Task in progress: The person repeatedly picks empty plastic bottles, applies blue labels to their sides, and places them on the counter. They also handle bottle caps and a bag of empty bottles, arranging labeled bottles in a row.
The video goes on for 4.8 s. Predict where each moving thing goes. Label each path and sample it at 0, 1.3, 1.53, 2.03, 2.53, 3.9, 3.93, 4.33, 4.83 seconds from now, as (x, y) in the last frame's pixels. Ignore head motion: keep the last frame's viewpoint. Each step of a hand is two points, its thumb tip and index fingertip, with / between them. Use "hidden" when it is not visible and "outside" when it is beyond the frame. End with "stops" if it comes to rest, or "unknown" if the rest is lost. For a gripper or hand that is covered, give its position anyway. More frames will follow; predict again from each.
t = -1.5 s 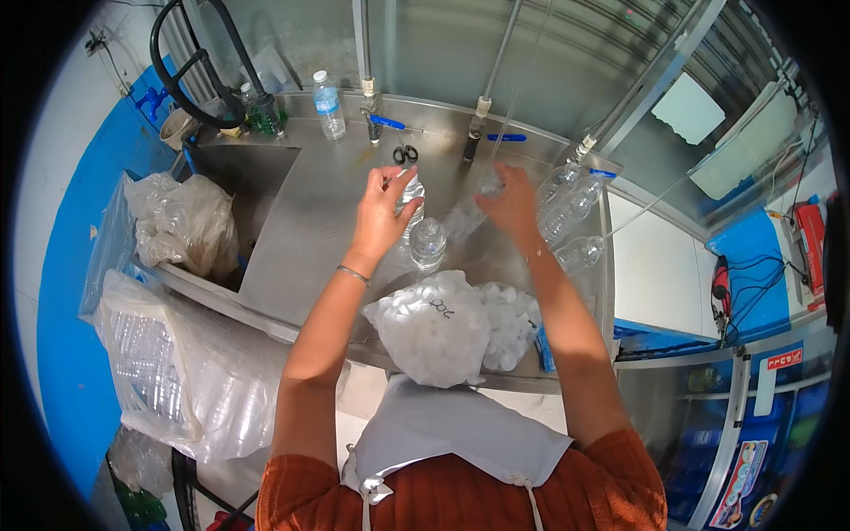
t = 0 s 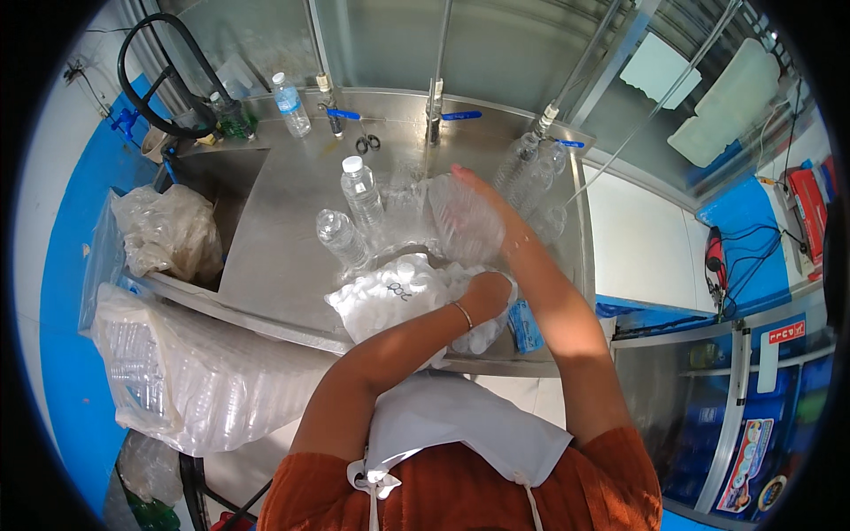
clear plastic water bottle: (343, 240) (343, 240) (343, 240) (312, 237) (303, 234) (302, 315) (306, 311) (313, 285) (305, 222)
clear plastic water bottle: (458, 216) (455, 190) (433, 191) (424, 185) stops
white bottle cap: hidden hidden hidden (328, 216) (315, 204) hidden hidden (333, 232) (305, 197)
left hand: (499, 299)/(497, 297) (422, 194)/(427, 193) (414, 223)/(423, 212) (347, 228)/(322, 197) (360, 249)/(339, 227) (345, 344)/(361, 297) (348, 336)/(355, 289) (348, 316)/(331, 275) (333, 226)/(296, 216)
right hand: (453, 165)/(430, 182) (449, 187)/(469, 153) (425, 192)/(441, 154) (354, 225)/(346, 197) (331, 216)/(324, 201) (348, 232)/(359, 236) (353, 230)/(364, 234) (351, 215)/(360, 226) (347, 166)/(348, 146)

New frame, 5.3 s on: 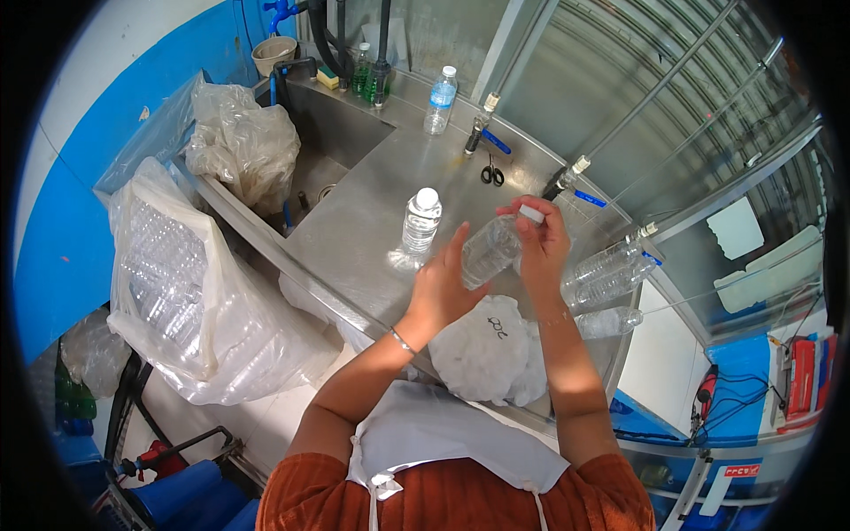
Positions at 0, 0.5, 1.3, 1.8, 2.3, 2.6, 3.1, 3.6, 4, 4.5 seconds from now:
clear plastic water bottle: (493, 248) (512, 293) (504, 311) (487, 305) (480, 250) (480, 261) (650, 369) stops
clear plastic water bottle: (420, 227) (420, 227) (420, 227) (420, 227) (420, 227) (425, 216) (502, 259) (673, 358) stops
white bottle cap: (426, 198) (426, 198) (426, 198) (426, 198) (426, 198) (453, 212) (506, 241) (634, 329) (667, 355) (667, 355)
left hand: (486, 286)/(462, 231) (501, 345)/(526, 308) (480, 376)/(504, 333) (471, 349)/(474, 303) (485, 276)/(475, 237) (431, 223)/(433, 193) (501, 250)/(510, 232) (675, 354)/(679, 344) (664, 343)/(670, 332) (597, 360)/(587, 361)
right hand: (520, 217)/(518, 204) (574, 237)/(547, 217) (555, 268)/(551, 265) (534, 257)/(536, 268) (529, 276)/(543, 248) (479, 254)/(494, 231) (675, 354)/(683, 359) (663, 359)/(672, 356) (634, 374)/(644, 367) (582, 385)/(592, 372)

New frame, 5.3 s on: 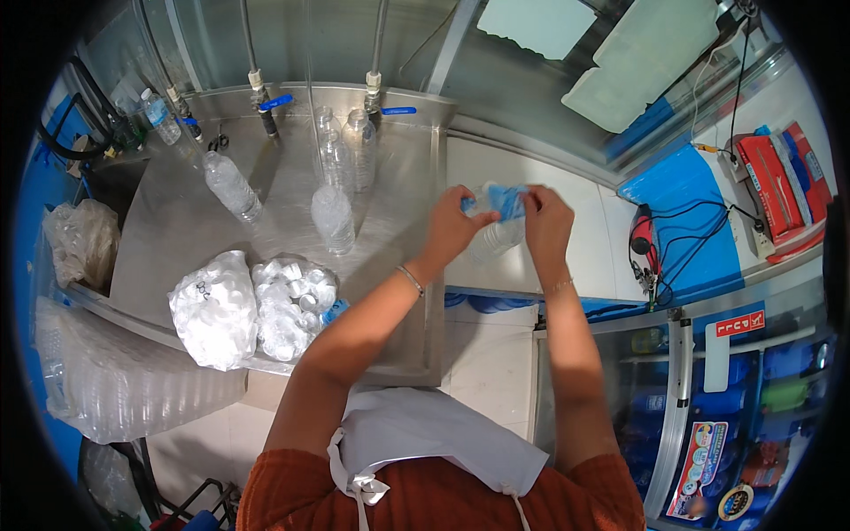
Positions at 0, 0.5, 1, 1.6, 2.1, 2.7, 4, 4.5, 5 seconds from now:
clear plastic water bottle: (332, 219) (332, 219) (332, 219) (348, 211) (323, 212) (327, 216) (264, 176) stops
clear plastic water bottle: (337, 163) (337, 163) (337, 163) (337, 163) (337, 163) (337, 163) (325, 228) (326, 247) (326, 220)
white bottle cap: hidden hidden hidden hidden (352, 224) (334, 194) (273, 148) stops
blue sleeve label: (499, 202) (476, 194) (472, 210) stops
left hand: (489, 214)/(470, 202) (486, 215)/(473, 166) (463, 239)/(462, 193) (352, 246)/(338, 194) (325, 247)/(317, 199) (341, 249)/(336, 200) (253, 207)/(234, 174) (252, 204)/(235, 174) (244, 209)/(226, 178)
right hand: (521, 197)/(523, 192) (490, 191)/(492, 176) (387, 323)/(384, 310) (318, 301)/(313, 293) (361, 217)/(353, 208) (345, 208)/(349, 178) (356, 211)/(365, 185) (359, 226)/(368, 213) (342, 222)/(369, 193)

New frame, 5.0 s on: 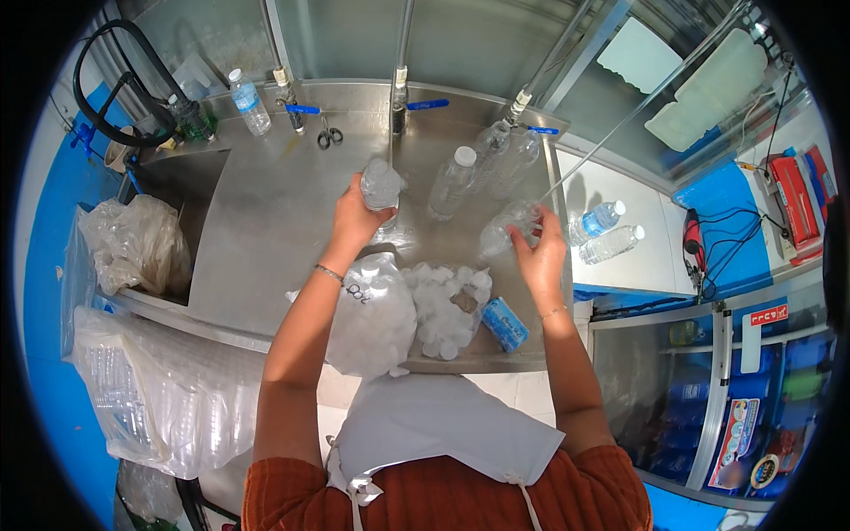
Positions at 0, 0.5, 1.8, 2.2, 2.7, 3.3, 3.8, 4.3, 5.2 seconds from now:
clear plastic water bottle: (381, 191) (350, 233) (302, 237) stops
clear plastic water bottle: (487, 150) (487, 150) (487, 150) (484, 146) (400, 161) (352, 188) (387, 191) (434, 201) (379, 188)
blue sleeve label: hidden hidden (445, 181) hidden hidden hidden (332, 278) (313, 275) (339, 254)
left hand: (394, 210)/(367, 176) (362, 252)/(341, 216) (444, 194)/(447, 171) (492, 146)/(484, 121) (415, 168)/(388, 145) (411, 186)/(377, 147) (332, 274)/(327, 237) (307, 270)/(297, 248) (337, 251)/(310, 234)
right hand: (511, 229)/(537, 206) (481, 278)/(485, 258) (394, 210)/(382, 202) (419, 259)/(415, 245) (295, 227)/(282, 211) (334, 202)/(337, 160) (390, 177)/(404, 153) (430, 175)/(400, 196) (344, 242)/(348, 238)

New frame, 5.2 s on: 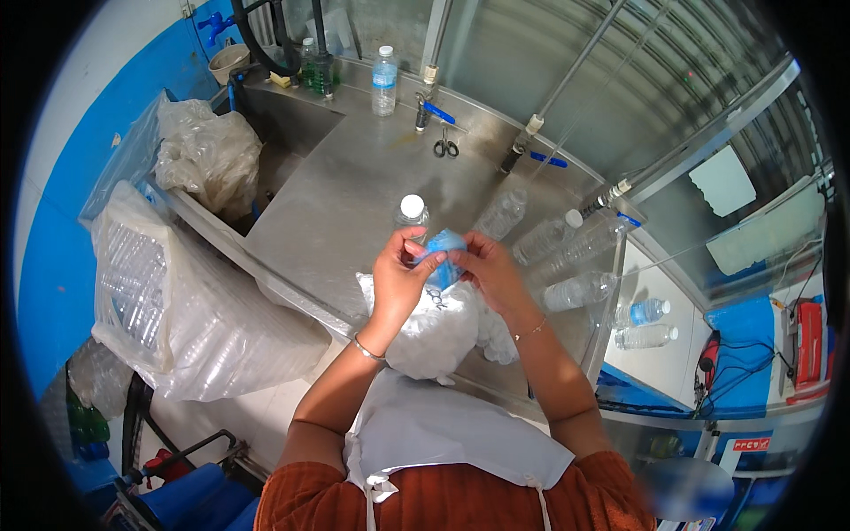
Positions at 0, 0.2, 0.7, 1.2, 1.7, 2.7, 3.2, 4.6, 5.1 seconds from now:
clear plastic water bottle: (410, 222) (410, 222) (406, 223) (483, 249) (474, 288) (435, 207) stops
clear plastic water bottle: (546, 238) (546, 238) (546, 238) (546, 238) (546, 238) (546, 238) (546, 238) (565, 347) (560, 345)
white bottle cap: (574, 218) (574, 218) (574, 218) (574, 218) (574, 218) (574, 218) (574, 218) (622, 310) (592, 347)
white bottle cap: (412, 206) (412, 206) (413, 203) (509, 193) (486, 188) (445, 180) stops
blue sleeve label: (444, 256) (443, 198) (404, 228) (481, 257) (479, 288) (441, 206) stops
blue sleeve label: hidden hidden hidden hidden hidden (541, 366) (590, 242) (574, 345) (551, 345)
left hand: (439, 253)/(419, 227) (419, 237)/(384, 194) (424, 244)/(394, 193) (481, 314)/(483, 290) (445, 321)/(453, 278) (500, 311)/(489, 300) (557, 263)/(555, 212) (552, 374)/(555, 363) (526, 367)/(550, 318)
right hand: (451, 248)/(452, 246) (451, 215)/(452, 202) (411, 215)/(405, 192) (524, 197)/(501, 187) (512, 256)/(504, 267) (544, 362)/(550, 351) (581, 253)/(589, 245) (616, 308)/(605, 301) (588, 334)/(575, 346)

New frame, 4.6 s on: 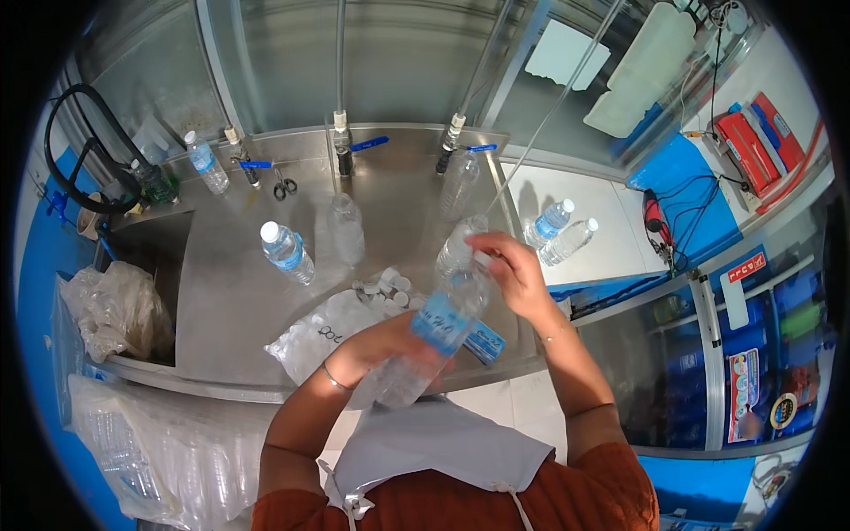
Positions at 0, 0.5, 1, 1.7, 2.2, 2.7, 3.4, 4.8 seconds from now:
clear plastic water bottle: (568, 242) (568, 242) (568, 242) (568, 242) (568, 242) (574, 236) (571, 236) (554, 169)
clear plastic water bottle: (549, 223) (549, 223) (549, 223) (549, 223) (549, 223) (549, 223) (549, 223) (519, 150)
clear plastic water bottle: (436, 328) (468, 309) (502, 276) (502, 277) (502, 277) (502, 277) (502, 277) (549, 222)
white bottle cap: (483, 255) (504, 291) (520, 259) (519, 262) (519, 262) (519, 262) (519, 262) (555, 210)
blue sleeve label: (547, 226) (547, 226) (547, 226) (547, 226) (547, 226) (547, 226) (547, 226) (515, 159)
blue sleeve label: (441, 323) (459, 313) (498, 279) (494, 284) (494, 284) (494, 284) (494, 284) hidden
blue sleeve label: hidden hidden (477, 339) (546, 302) (579, 225) (579, 231) (569, 238) hidden
left hand: (447, 355)/(459, 335) (453, 344)/(449, 287) (510, 299)/(490, 262) (549, 307)/(535, 305) (583, 241)/(578, 208) (578, 244)/(567, 217) (569, 252)/(550, 232) (562, 215)/(559, 203)
right hand: (485, 252)/(477, 248) (501, 277)/(495, 295) (483, 341)/(483, 330) (548, 302)/(554, 307) (589, 227)/(581, 221) (588, 228)/(583, 222) (574, 244)/(570, 213) (511, 123)/(517, 119)

